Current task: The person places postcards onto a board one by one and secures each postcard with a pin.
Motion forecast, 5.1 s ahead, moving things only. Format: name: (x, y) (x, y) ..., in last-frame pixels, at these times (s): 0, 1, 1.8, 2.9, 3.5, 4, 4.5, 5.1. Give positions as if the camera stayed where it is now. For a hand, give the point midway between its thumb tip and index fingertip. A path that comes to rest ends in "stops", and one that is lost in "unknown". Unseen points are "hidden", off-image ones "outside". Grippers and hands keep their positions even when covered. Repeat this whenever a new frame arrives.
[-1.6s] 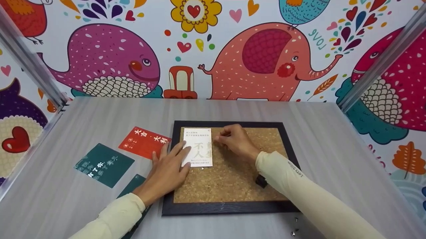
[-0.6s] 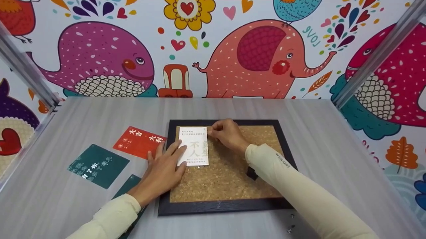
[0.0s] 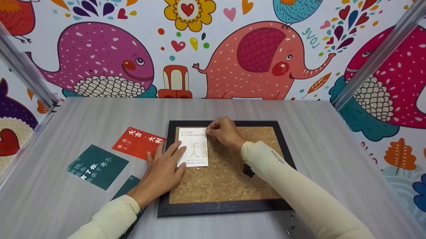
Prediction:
right hand: (206, 135) (205, 134) (206, 133) (206, 132) (204, 133) (206, 133) (213, 136) (222, 142)

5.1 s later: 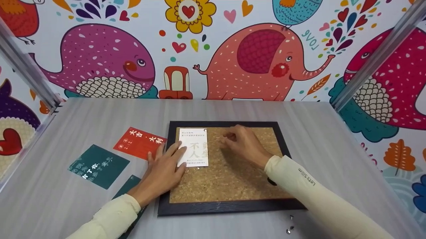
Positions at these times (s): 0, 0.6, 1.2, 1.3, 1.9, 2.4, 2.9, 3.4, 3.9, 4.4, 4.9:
right hand: (222, 142) (229, 147) (237, 152) (239, 153) (247, 154) (257, 155) (265, 155) (272, 158) (279, 160) (287, 166) (291, 168)

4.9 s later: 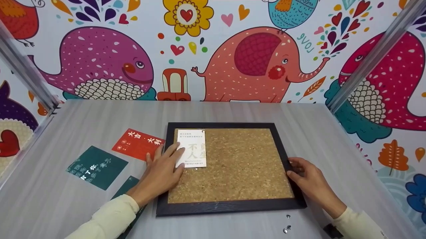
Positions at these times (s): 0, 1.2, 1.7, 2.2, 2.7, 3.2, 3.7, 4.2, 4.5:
left hand: (184, 159) (182, 163) (175, 161) (166, 158) (152, 153) (139, 151) (135, 152) (133, 149) (131, 144)

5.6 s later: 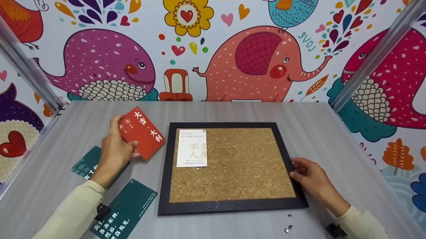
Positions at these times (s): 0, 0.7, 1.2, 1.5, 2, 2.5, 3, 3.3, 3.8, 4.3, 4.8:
red postcard with white characters: (141, 133) (159, 132) (173, 134) (184, 135) (200, 138) (209, 144) (220, 148) (222, 147) (229, 146) (232, 148) (232, 147)
left hand: (131, 131) (149, 129) (163, 130) (175, 130) (192, 133) (202, 138) (213, 142) (215, 140) (221, 139) (225, 148) (222, 150)

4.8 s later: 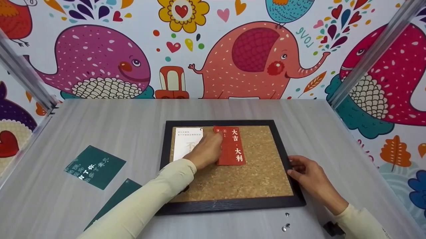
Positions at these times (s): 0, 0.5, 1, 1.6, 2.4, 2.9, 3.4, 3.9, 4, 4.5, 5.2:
left hand: (220, 148) (222, 151) (220, 152) (221, 154) (223, 153) (221, 157) stops
right hand: (287, 168) (288, 168) (287, 168) (288, 168) (287, 168) (287, 168) (288, 168) (288, 168) (288, 168) (292, 172) (291, 194)

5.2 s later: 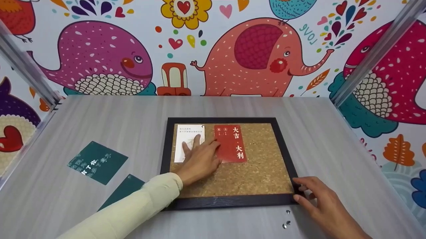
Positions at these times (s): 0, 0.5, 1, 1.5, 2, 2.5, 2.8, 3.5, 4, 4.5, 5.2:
silver thumbtack: (288, 222) (288, 222) (288, 223) (289, 223) (286, 209) (280, 182) (275, 173) (270, 165) (267, 161) (263, 155) (258, 147)
right hand: (292, 192) (290, 224) (285, 229) (288, 233) (286, 217) (278, 185) (274, 176) (269, 169) (267, 164) (262, 158) (257, 151)

